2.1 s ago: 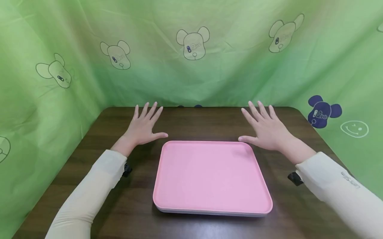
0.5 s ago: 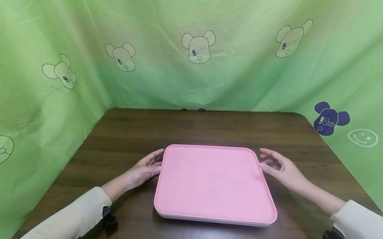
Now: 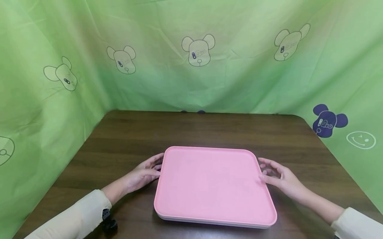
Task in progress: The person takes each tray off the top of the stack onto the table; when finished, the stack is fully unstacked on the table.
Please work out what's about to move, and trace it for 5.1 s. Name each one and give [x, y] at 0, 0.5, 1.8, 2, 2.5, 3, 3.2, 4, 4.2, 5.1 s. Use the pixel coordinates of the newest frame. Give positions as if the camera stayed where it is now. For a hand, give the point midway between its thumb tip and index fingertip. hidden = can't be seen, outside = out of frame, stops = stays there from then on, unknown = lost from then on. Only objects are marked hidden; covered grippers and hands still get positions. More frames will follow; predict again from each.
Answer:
pink tray: [214, 183] [214, 184] [216, 181] [216, 180] [216, 178] [218, 174] [220, 167] [222, 131] [219, 127] [211, 125]
right hand: [269, 168] [268, 172] [267, 167] [268, 165] [267, 166] [271, 161] [274, 157] [271, 127] [269, 123] [255, 120]

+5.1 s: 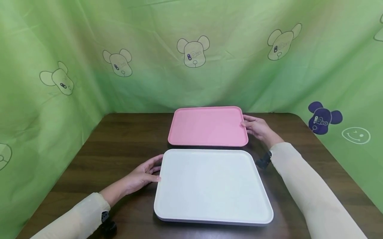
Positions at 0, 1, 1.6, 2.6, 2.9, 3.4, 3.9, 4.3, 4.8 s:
right hand: [252, 119] [247, 126] [247, 128] [253, 127] [255, 130] [259, 140] [261, 155] [262, 159] [261, 160]

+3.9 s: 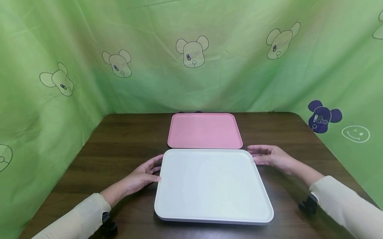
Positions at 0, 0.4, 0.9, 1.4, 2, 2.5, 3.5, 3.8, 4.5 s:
white tray: [212, 184] [212, 184] [212, 184] [210, 181] [209, 178] [209, 177] stops

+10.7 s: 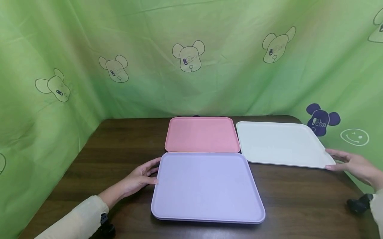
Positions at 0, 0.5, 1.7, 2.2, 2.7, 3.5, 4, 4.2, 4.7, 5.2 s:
white tray: [282, 144] [280, 143] [273, 134] stops
right hand: [334, 154] [334, 154] [325, 145] unknown

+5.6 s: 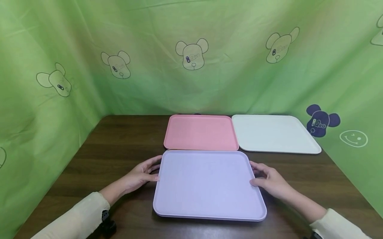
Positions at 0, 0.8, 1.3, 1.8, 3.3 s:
lavender tray: hidden hidden hidden [225, 218] [216, 216]

